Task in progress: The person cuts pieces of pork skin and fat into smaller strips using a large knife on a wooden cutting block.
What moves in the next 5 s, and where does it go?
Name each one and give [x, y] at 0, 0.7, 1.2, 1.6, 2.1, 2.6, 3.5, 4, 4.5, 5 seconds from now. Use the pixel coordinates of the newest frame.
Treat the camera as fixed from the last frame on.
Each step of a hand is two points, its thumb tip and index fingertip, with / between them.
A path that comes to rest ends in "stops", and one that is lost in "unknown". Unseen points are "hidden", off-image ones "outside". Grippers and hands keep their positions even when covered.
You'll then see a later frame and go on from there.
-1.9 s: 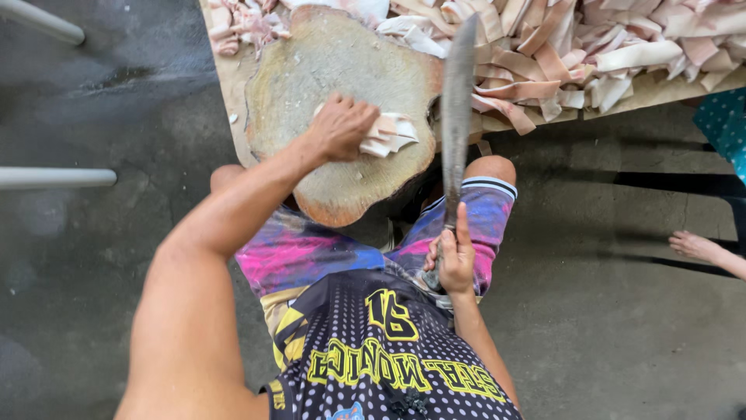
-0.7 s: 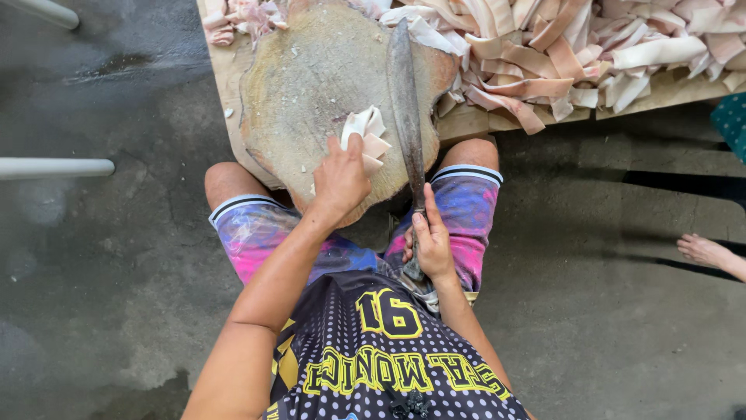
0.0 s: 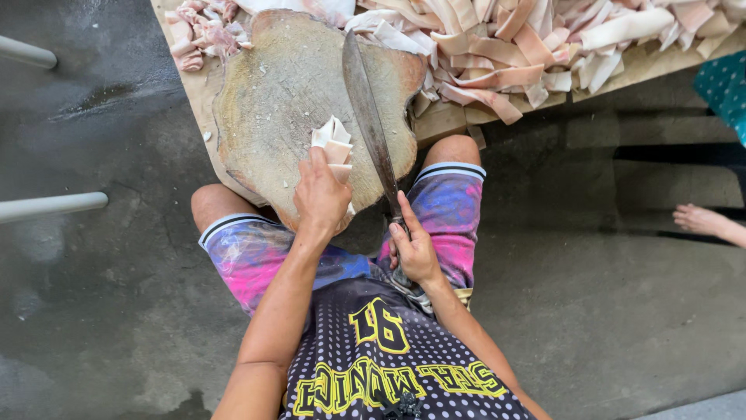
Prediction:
large machete knife: [374, 142] [498, 106] [404, 141] [386, 138] [385, 143] [382, 149] [380, 153] [357, 128] [307, 124] [319, 137]
tapered white pork skin slab: [303, 6] [303, 6] [303, 6] outside outside [217, 177] [177, 214] [173, 227] [173, 227] [161, 223]
right hand: [393, 228]/[402, 193] [487, 198]/[510, 163] [419, 225]/[430, 193] [403, 222]/[412, 190] [403, 218]/[411, 187] [400, 228]/[409, 195] [399, 216]/[405, 184] [382, 220]/[388, 188] [350, 217]/[348, 182] [354, 219]/[348, 190]

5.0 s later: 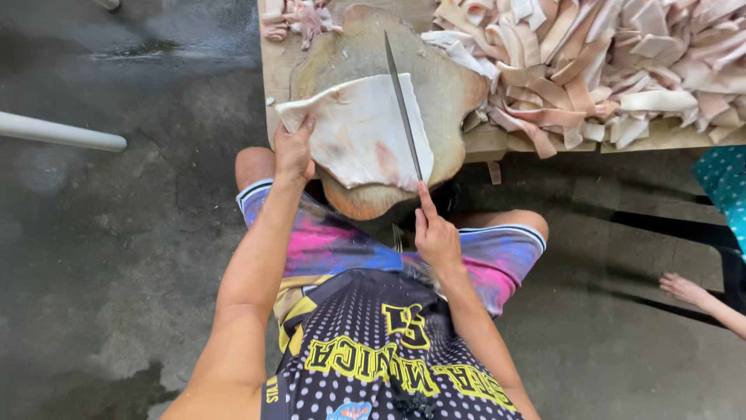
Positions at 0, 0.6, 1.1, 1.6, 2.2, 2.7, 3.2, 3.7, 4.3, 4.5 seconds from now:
large machete knife: [406, 119] [405, 110] [476, 111] [437, 96] [396, 107] [401, 99] [397, 108] [452, 94] [413, 118] [439, 105]
tapered white pork skin slab: [361, 131] [349, 121] [344, 126] [362, 125] [354, 124] [349, 123] [344, 117] [368, 126] [367, 128] [357, 136]
left hand: [313, 112]/[307, 97] [316, 121]/[308, 104] [293, 111]/[287, 98] [314, 108]/[309, 97] [325, 100]/[321, 87] [305, 111]/[300, 98] [303, 104]/[300, 93] [338, 111]/[332, 97] [324, 116]/[317, 100] [318, 122]/[313, 106]
right hand: [416, 205]/[420, 175] [422, 187]/[427, 158] [451, 219]/[479, 199] [447, 200]/[462, 165] [418, 206]/[423, 177] [415, 184]/[421, 152] [421, 206]/[424, 177] [460, 205]/[475, 168] [436, 209]/[439, 184] [450, 199]/[458, 170]

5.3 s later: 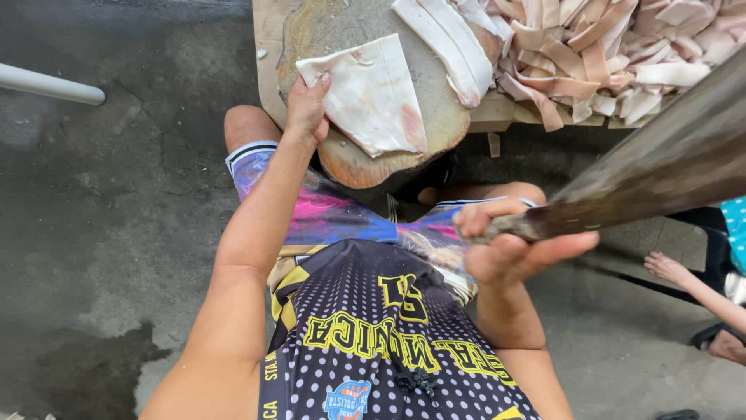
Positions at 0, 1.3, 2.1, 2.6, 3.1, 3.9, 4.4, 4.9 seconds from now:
large machete knife: [653, 175] [448, 72] [537, 71] [528, 70] [421, 71] [465, 74] [379, 85] [378, 99]
tapered white pork skin slab: [369, 97] [393, 112] [380, 107] [384, 106] [367, 110] [370, 114] [358, 113] [374, 107]
left hand: [329, 76]/[324, 58] [374, 132]/[362, 94] [336, 122]/[332, 115] [350, 119]/[353, 116] [343, 117]/[340, 112] [350, 117]/[348, 112] [345, 115]/[346, 111] [325, 118]/[324, 109]
right hand: [503, 235]/[516, 202] [451, 168]/[464, 136] [463, 200]/[457, 182] [497, 188]/[527, 155] [442, 181]/[452, 148] [461, 195]/[483, 157] [411, 185]/[416, 154] [410, 194]/[411, 164]

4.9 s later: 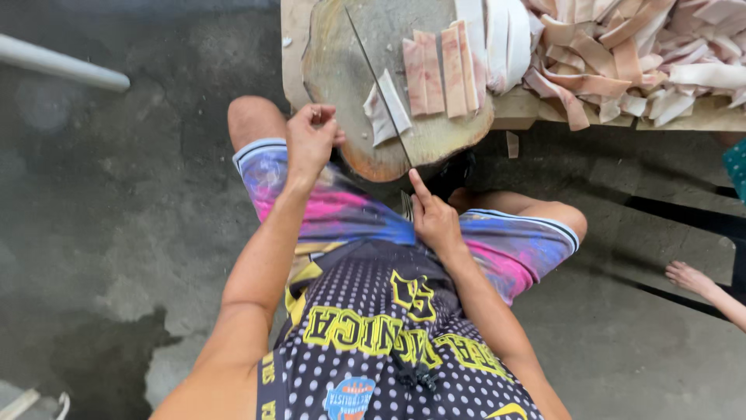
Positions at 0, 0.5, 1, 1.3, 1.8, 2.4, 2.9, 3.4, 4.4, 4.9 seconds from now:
large machete knife: [386, 103] [563, 102] [586, 110] [566, 106] [533, 135] [521, 139] [498, 141] [494, 131] [479, 69] [496, 128]
bunch of long pork skin strips: [457, 63] [479, 61] [473, 68] [466, 74] [466, 105] [445, 95] [449, 109] [457, 109] hidden hidden
left hand: [334, 121]/[334, 111] [422, 98]/[451, 85] [464, 100]/[514, 49] [460, 120]/[466, 73] [420, 148]/[477, 108] [419, 148]/[440, 102] [416, 134]/[441, 112] [438, 127]/[459, 109] unknown
right hand: [414, 198]/[415, 169] [512, 208]/[538, 183] [522, 202]/[544, 181] [513, 201]/[532, 179] [513, 212]/[530, 187] [507, 215]/[520, 189] [497, 210]/[505, 185] [492, 204]/[500, 178] [494, 191]/[490, 170] [506, 185]/[502, 163]

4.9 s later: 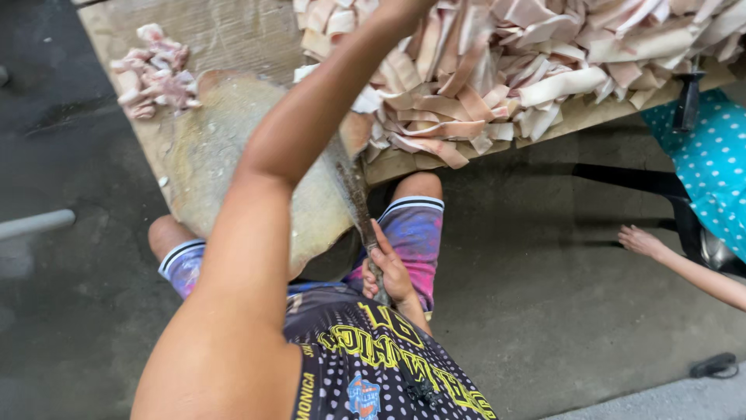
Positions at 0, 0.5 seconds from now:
large machete knife: [353, 192] [368, 184]
right hand: [376, 250]/[375, 221] [381, 266]/[384, 238]

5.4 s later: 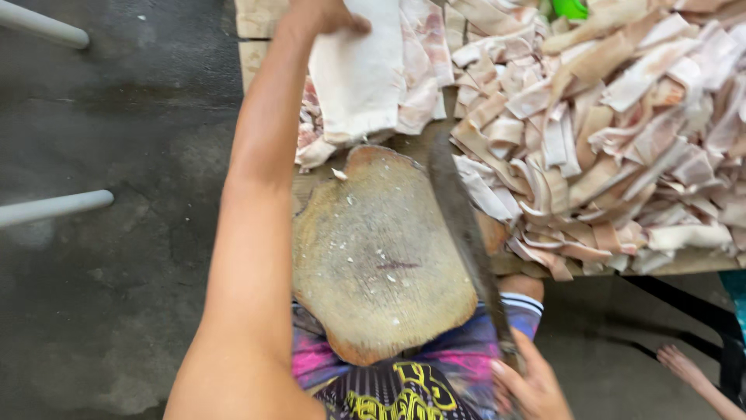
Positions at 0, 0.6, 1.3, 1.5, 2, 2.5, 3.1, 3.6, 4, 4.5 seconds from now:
large machete knife: [470, 245] [449, 236] [462, 282] [462, 269] [457, 284] [514, 361] [483, 299] [419, 280] [515, 362] [417, 263]
rectangular white pork skin slab: hidden [381, 61] [385, 258] [384, 260] [378, 256] [371, 252] [372, 258] [369, 261] [374, 255] [356, 249]
right hand: [494, 368]/[497, 327] [439, 328]/[443, 303] [460, 346]/[457, 321] [456, 341]/[458, 315] [450, 360]/[467, 345] outside [469, 374]/[487, 355] [428, 352]/[437, 340] outside [436, 344]/[444, 323]

